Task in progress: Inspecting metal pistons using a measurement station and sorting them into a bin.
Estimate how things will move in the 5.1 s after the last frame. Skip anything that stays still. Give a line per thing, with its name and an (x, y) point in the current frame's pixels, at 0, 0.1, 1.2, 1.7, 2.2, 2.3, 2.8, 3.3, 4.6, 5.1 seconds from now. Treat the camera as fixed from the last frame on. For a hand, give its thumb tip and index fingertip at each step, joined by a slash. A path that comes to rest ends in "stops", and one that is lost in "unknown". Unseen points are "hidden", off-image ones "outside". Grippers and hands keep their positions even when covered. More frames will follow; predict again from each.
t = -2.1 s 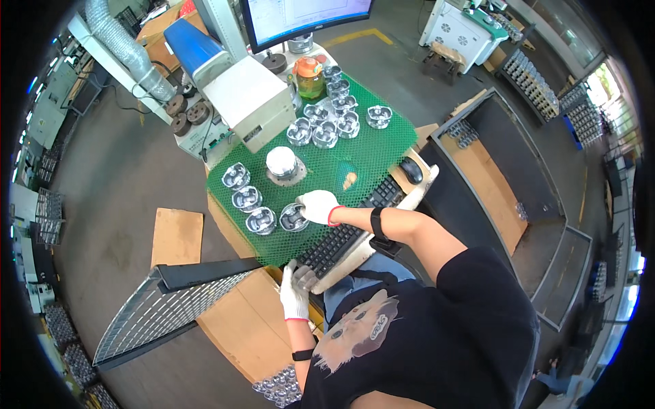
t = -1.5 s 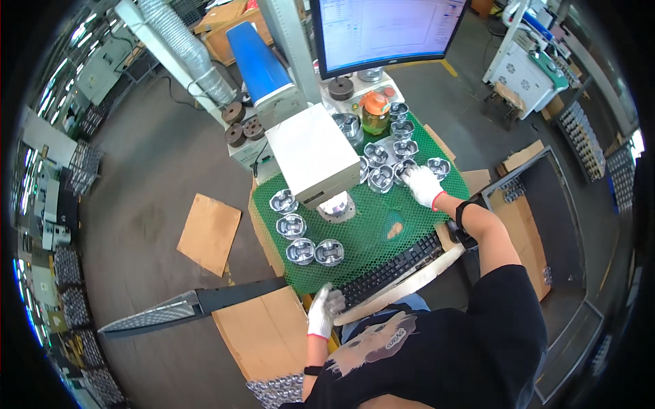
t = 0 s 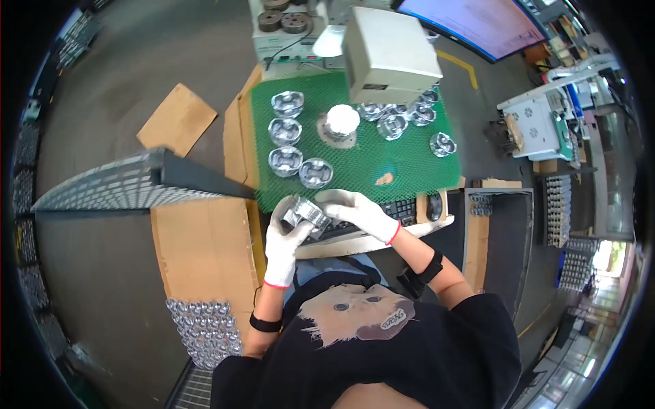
silver metal piston: (306, 216) (313, 210) (288, 194) (291, 220) (309, 214) (312, 207) (288, 226) (314, 234) (292, 203) (283, 195)
silver metal piston: (342, 122) (342, 122) (328, 133) (332, 128) (329, 133) (330, 134) (327, 123) (340, 122) stops
left hand: (314, 224)/(291, 201) (325, 224)/(300, 201) (300, 220)/(270, 195) (299, 240)/(275, 217) (313, 241)/(292, 218) (314, 236)/(292, 212) (296, 250)/(275, 232) (314, 248)/(294, 209) (296, 217)/(310, 210) (278, 203)/(287, 203)
right hand: (325, 214)/(316, 198) (328, 212)/(318, 194) (328, 134)/(325, 125) (330, 121)/(328, 120) (329, 133)/(328, 122) (337, 128)/(328, 123) (319, 124)/(323, 117) (333, 229)/(321, 229) (305, 214)/(298, 207) (294, 188)/(293, 162)

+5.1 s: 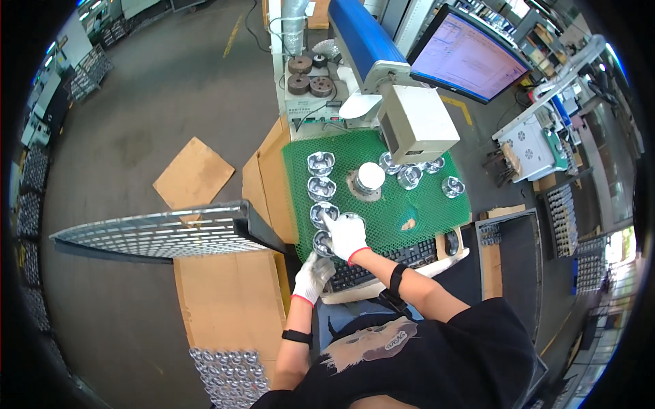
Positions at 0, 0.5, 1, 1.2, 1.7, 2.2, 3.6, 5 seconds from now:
silver metal piston: (320, 164) (309, 163) (321, 202) (303, 289) (310, 408) (301, 404) stops
silver metal piston: (321, 188) (313, 189) (338, 227) (336, 293) (319, 393) (303, 391) (294, 391) (292, 394)
silver metal piston: (323, 214) (324, 241) (392, 254) (373, 263) (298, 359) (276, 377) (277, 389) (278, 388)
silver metal piston: (351, 222) (352, 238) (417, 247) (397, 246) (299, 337) (271, 362) (272, 374) (272, 377)
silver metal piston: (325, 243) (340, 268) (405, 273) (395, 274) (324, 349) (292, 369) (290, 377) (289, 380)
left hand: (312, 252)/(318, 252) (318, 181)/(321, 176) (335, 220)/(331, 217) (330, 291)/(322, 291) (319, 393)/(316, 395) (306, 393)/(303, 396) (299, 386)/(295, 387) (305, 382)/(301, 384)
right hand: (327, 238)/(325, 214) (342, 256)/(336, 246) (405, 273)/(402, 254) (396, 274)/(386, 261) (316, 345)/(306, 347) (283, 367)/(280, 368) (289, 373)/(277, 382) (283, 369)/(284, 359)

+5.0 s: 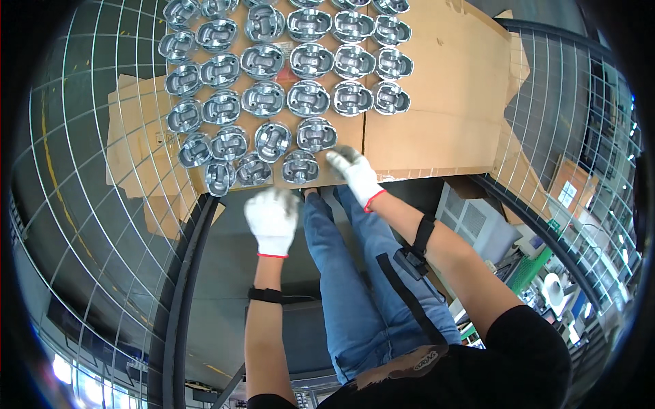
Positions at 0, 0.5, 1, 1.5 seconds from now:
left hand: (292, 198)/(285, 189) (313, 236)/(306, 228) (331, 330)/(319, 324) outside
right hand: (327, 155)/(333, 150) (349, 163)/(346, 164) (441, 194)/(444, 195) outside

